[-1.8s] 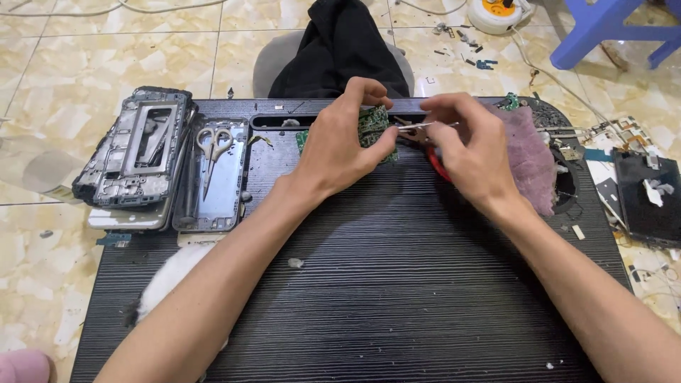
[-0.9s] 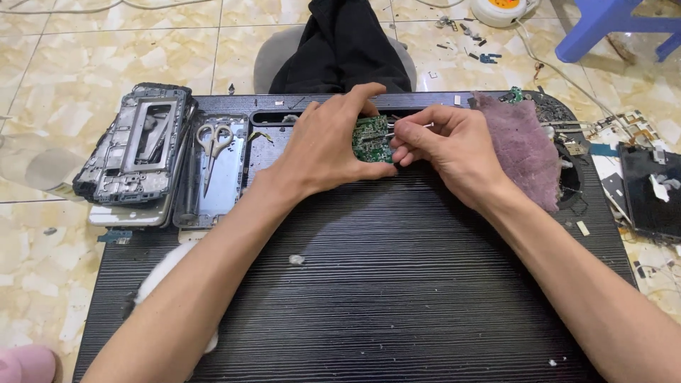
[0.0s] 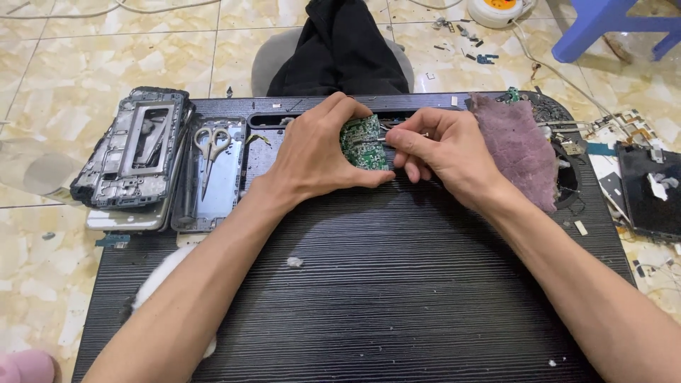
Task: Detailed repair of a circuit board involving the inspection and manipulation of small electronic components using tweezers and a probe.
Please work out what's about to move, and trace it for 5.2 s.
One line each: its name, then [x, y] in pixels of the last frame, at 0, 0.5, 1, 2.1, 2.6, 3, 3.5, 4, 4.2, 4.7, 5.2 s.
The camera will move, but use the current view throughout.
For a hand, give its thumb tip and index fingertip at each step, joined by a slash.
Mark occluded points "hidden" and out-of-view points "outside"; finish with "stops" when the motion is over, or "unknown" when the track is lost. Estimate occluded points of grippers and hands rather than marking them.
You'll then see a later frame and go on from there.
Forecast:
long metal nail probe: [392, 138] [386, 138] [390, 133] [387, 135] [388, 136] [389, 132] [390, 134] [388, 142] [388, 139] [401, 119] [405, 105]
left hand: [390, 171]/[367, 115] [390, 169]/[368, 112] [390, 165]/[365, 110] [393, 169]/[371, 112] [392, 169]/[371, 111] [395, 172]/[374, 112] [397, 172]/[375, 110] [395, 156]/[384, 108] [393, 150]/[382, 110] [405, 157]/[387, 114] [406, 160]/[382, 105]
right hand: [393, 135]/[392, 135] [390, 127]/[385, 146] [395, 124]/[392, 139] [393, 128]/[398, 147] [393, 129]/[397, 150] [394, 122]/[393, 146] [397, 129]/[401, 145] [397, 134]/[402, 155] [397, 130]/[399, 146] [405, 120]/[407, 104] [412, 99]/[408, 90]

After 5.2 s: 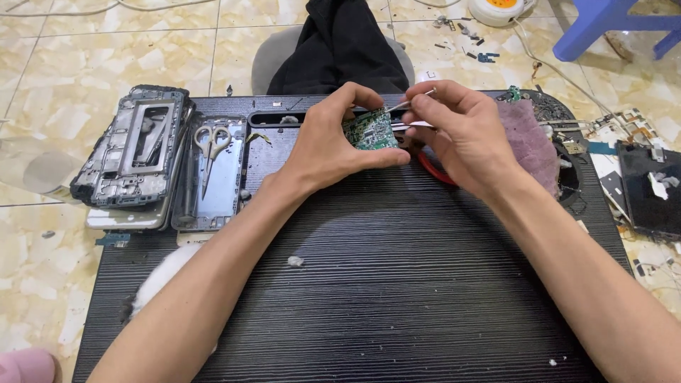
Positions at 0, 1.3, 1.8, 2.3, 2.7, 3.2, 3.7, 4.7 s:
green circuit board: [370, 131] [371, 145] [367, 140] [365, 138] [364, 137] [367, 139] [369, 143] [371, 129]
long metal nail probe: [405, 103] [406, 107] [399, 100] [401, 103] [401, 101] [399, 108] [397, 113] [387, 123]
red-handled pliers: [428, 157] [428, 157] [426, 144] [422, 132] [425, 150] [443, 87] [437, 95] [441, 96]
left hand: [407, 158]/[382, 103] [391, 119]/[391, 112] [383, 114]/[386, 109] [381, 112]/[384, 109] [381, 110]/[384, 108] [382, 120]/[382, 117] [390, 121]/[391, 114] [409, 154]/[389, 119]
right hand: [413, 97]/[409, 88] [409, 103]/[399, 88] [413, 156]/[420, 130] [422, 141]/[427, 129] [414, 154]/[426, 137] [420, 95]/[428, 80] [414, 97]/[426, 84] [407, 107]/[427, 98]

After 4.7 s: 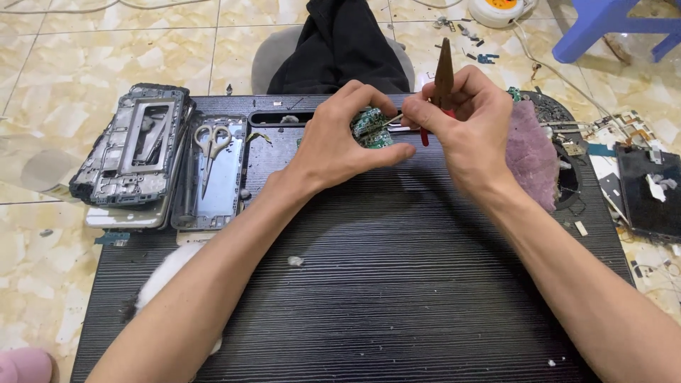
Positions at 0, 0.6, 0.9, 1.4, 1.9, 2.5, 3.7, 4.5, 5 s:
green circuit board: [371, 129] [369, 127] [369, 131] [371, 140] [364, 132] [366, 133] [364, 136] stops
long metal nail probe: [387, 122] [388, 122] [386, 122] [398, 114] [395, 92] [397, 91] [396, 98] [394, 102] [395, 105]
red-handled pliers: [443, 96] [436, 96] [437, 100] [435, 101] [442, 105] [432, 104] [480, 69] [462, 68] [512, 53]
left hand: [409, 154]/[390, 118] [400, 137]/[386, 123] [401, 130]/[391, 122] [392, 122]/[391, 121] [383, 109]/[384, 111] [382, 106]/[386, 105] [379, 117]/[379, 119] [379, 120]/[377, 122] [376, 126]/[375, 128]
right hand: [408, 107]/[428, 98] [404, 104]/[422, 99] [403, 105]/[423, 98] [402, 106]/[422, 99] [434, 89]/[434, 95] [435, 97]/[416, 89] [490, 53]/[447, 94] [483, 55]/[442, 97] [529, 40]/[478, 73]

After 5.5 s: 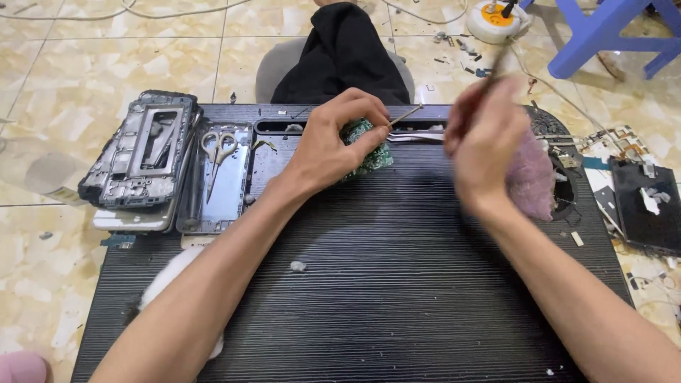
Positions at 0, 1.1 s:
red-handled pliers: [484, 90] [504, 60]
right hand: [493, 86]/[449, 115] [528, 45]/[473, 84]

